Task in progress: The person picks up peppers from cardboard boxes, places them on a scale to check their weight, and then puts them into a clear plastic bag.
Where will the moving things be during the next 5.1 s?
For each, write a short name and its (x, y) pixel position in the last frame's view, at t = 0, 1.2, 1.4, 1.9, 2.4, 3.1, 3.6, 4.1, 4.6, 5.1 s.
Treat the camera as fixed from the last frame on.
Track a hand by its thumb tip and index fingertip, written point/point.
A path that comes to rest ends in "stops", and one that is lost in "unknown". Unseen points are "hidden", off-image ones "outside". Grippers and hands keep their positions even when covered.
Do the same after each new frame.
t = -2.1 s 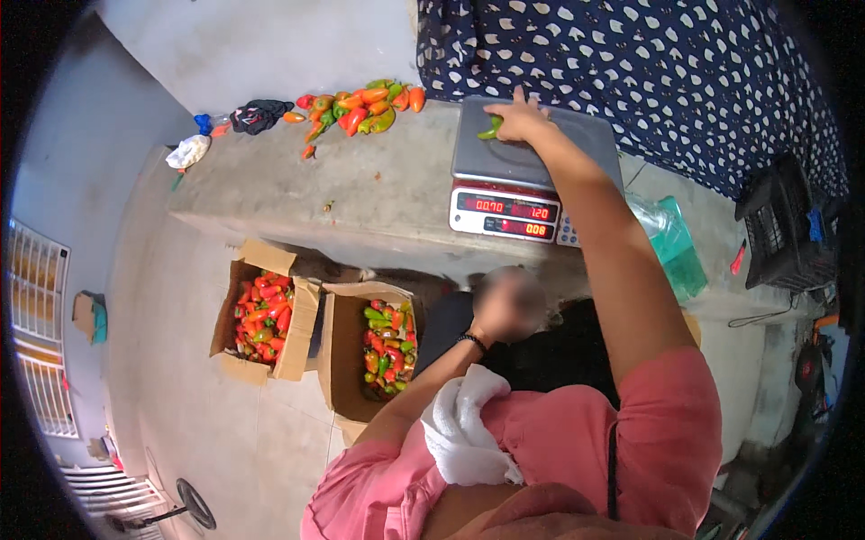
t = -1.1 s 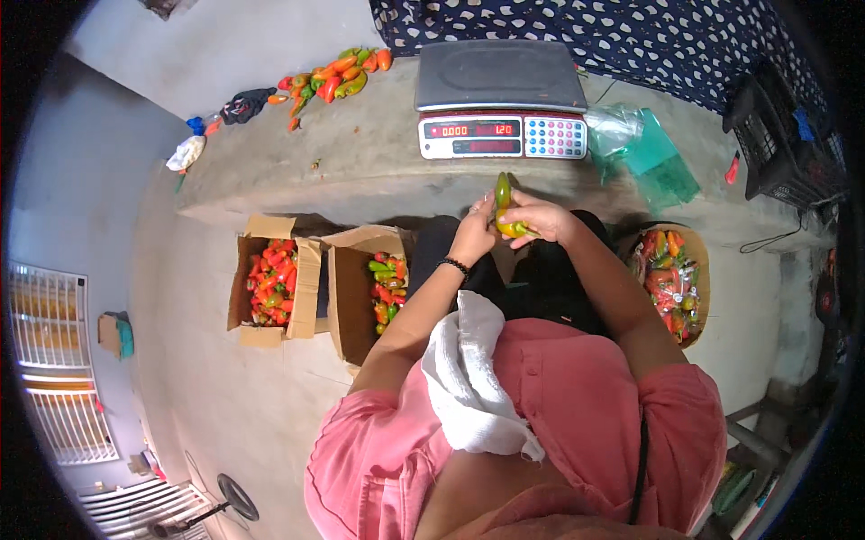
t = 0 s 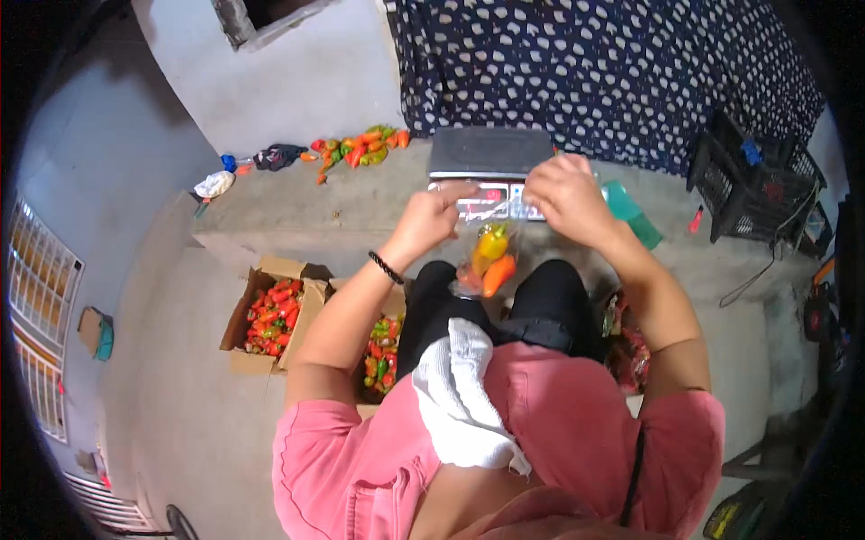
clear plastic bag: (489, 250) (506, 285) (504, 284) (520, 262) (505, 286) (524, 325) (504, 310) (528, 330) (483, 233) (515, 273)
handful of green and yellow peppers: (492, 247) (498, 298) (496, 299) (510, 280) (505, 309) (518, 346) (496, 317) (523, 337) (466, 221) (507, 274)
left hand: (455, 214)/(475, 195) (458, 271)/(450, 262) (469, 254)/(464, 248) (498, 222)/(492, 219) (482, 318)/(530, 276) (546, 334)/(562, 324) (518, 299)/(528, 301) (555, 315)/(558, 306) (427, 170)/(445, 204) (498, 233)/(497, 241)
right hand: (529, 202)/(530, 197) (552, 259)/(550, 251) (546, 261)/(556, 252) (526, 221)/(527, 223) (500, 224)/(503, 213) (473, 200)/(489, 198) (486, 230)/(477, 212) (492, 197)/(480, 213) (487, 296)/(517, 229) (540, 239)/(498, 248)

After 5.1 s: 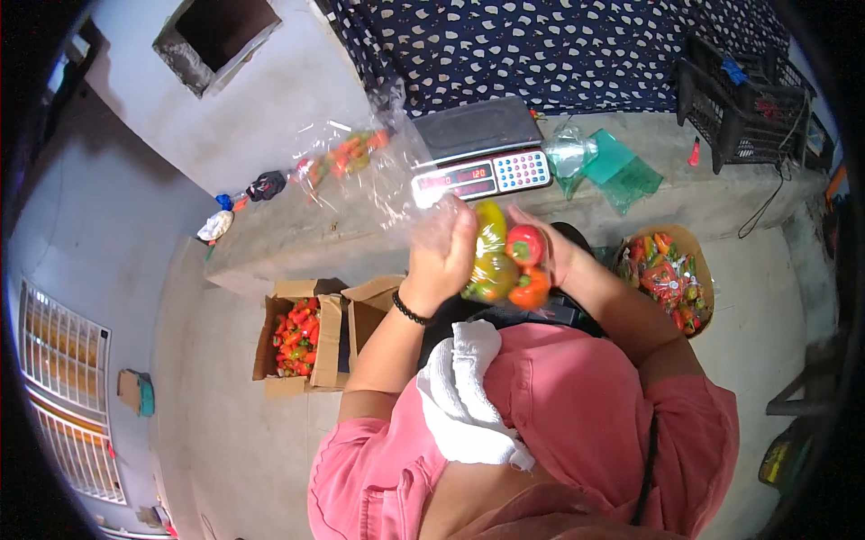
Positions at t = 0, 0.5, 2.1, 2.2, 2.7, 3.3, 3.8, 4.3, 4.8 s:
clear plastic bag: (497, 251) (483, 216) (453, 314) (457, 316) (451, 286) (448, 287) (454, 309) stops
handful of green and yellow peppers: (489, 254) (465, 214) (453, 314) (459, 314) hidden hidden (453, 313) stops
left hand: (466, 215)/(469, 223) (411, 201)/(443, 176) (492, 274)/(494, 278) (508, 279)/(501, 283) (520, 284)/(520, 293) (511, 276)/(512, 275) (478, 256)/(491, 263) (478, 254)/(488, 263) (468, 255)/(476, 262)
right hand: (519, 209)/(480, 227) (515, 251)/(521, 197) (488, 300)/(450, 268) (502, 296)/(469, 247) (547, 298)/(513, 238) (540, 285)/(511, 251) (516, 304)/(485, 254) (512, 297)/(480, 263) (498, 310)/(470, 269)

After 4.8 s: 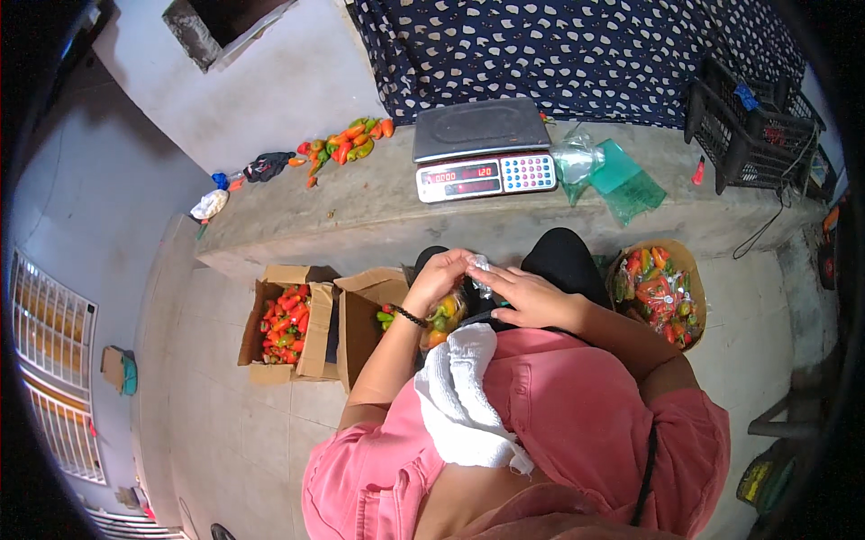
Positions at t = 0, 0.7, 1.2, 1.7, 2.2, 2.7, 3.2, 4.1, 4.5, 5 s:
left hand: (470, 254)/(478, 262) (465, 255)/(470, 257) (471, 265)/(478, 266) (475, 265)/(480, 265) (475, 265)/(480, 263) (471, 262)/(479, 260) (468, 262)/(474, 261) (458, 255)/(464, 254) (475, 263)/(482, 268) (480, 272)/(479, 275)
right hand: (497, 312)/(472, 270) (503, 310)/(487, 280) (503, 312)/(483, 266) (505, 313)/(485, 255) (502, 309)/(482, 260) (505, 313)/(486, 286) (504, 312)/(487, 286) (507, 300)/(493, 281) (505, 301)/(490, 253) (503, 287)/(500, 267)

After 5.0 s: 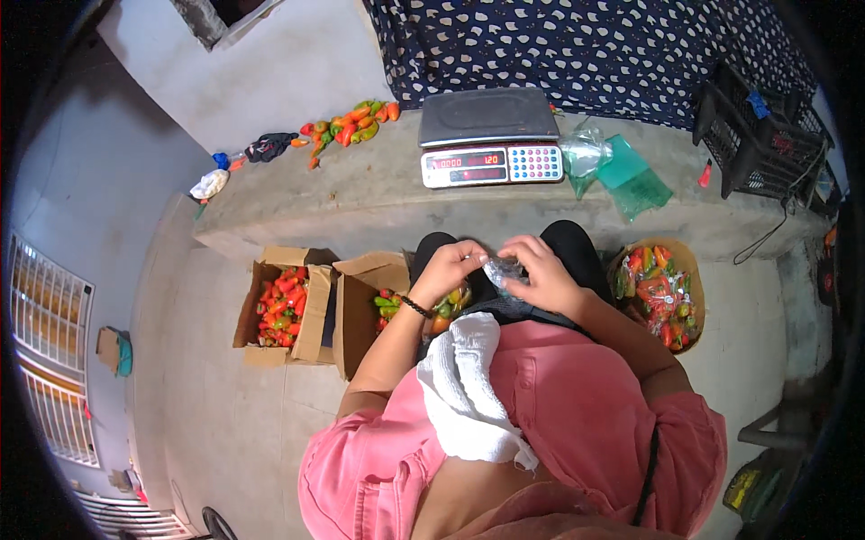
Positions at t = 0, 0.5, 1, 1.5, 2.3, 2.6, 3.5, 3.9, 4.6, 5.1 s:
clear plastic bag: (453, 302) (454, 289) (491, 259) (496, 255) (491, 265) (493, 268) (486, 277) (491, 274) stops
handful of green and yellow peppers: (453, 301) (454, 289) (493, 259) (495, 252) (491, 265) (494, 268) (488, 272) (492, 268) stops
left hand: (484, 261)/(482, 264) (474, 233)/(477, 242) (453, 185)/(461, 192) (448, 183)/(455, 188) (446, 195)/(452, 200) (454, 201)/(461, 204) (447, 223)/(452, 228) (443, 232)/(451, 237) (445, 238)/(452, 244) (447, 241)/(453, 246)
right hand: (507, 277)/(506, 256) (512, 268)/(506, 254) (503, 302)/(505, 228) (502, 305)/(506, 234) (502, 295)/(503, 235) (500, 298)/(503, 236) (507, 283)/(499, 252) (511, 281)/(503, 252) stops

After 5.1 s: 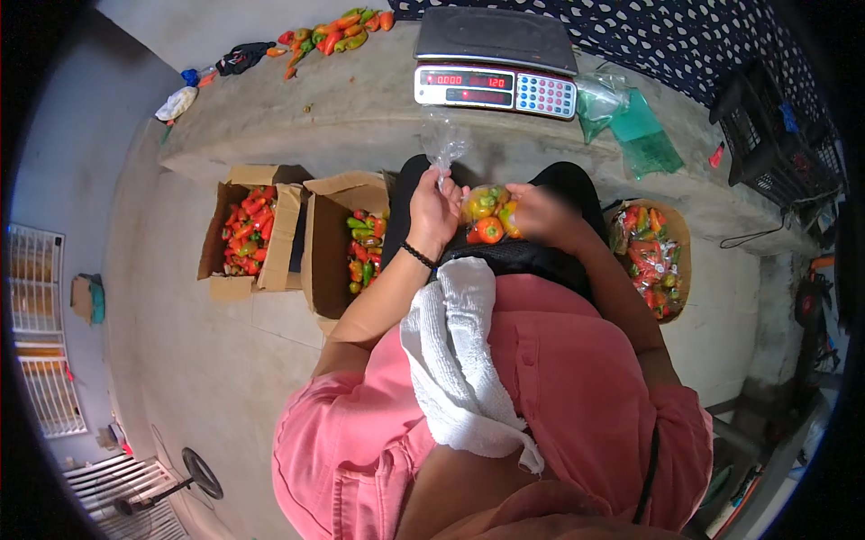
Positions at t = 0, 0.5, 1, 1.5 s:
clear plastic bag: (489, 213) (489, 211) (487, 198) (494, 233)
handful of green and yellow peppers: (491, 207) (487, 206) (488, 191) (501, 233)
left hand: (438, 168)/(444, 175) (440, 177)/(444, 184) (452, 131)/(453, 139) (493, 149)/(496, 154)
right hand: (513, 221)/(507, 190) (521, 216)/(516, 189) (526, 202)/(514, 168) (501, 183)/(475, 139)

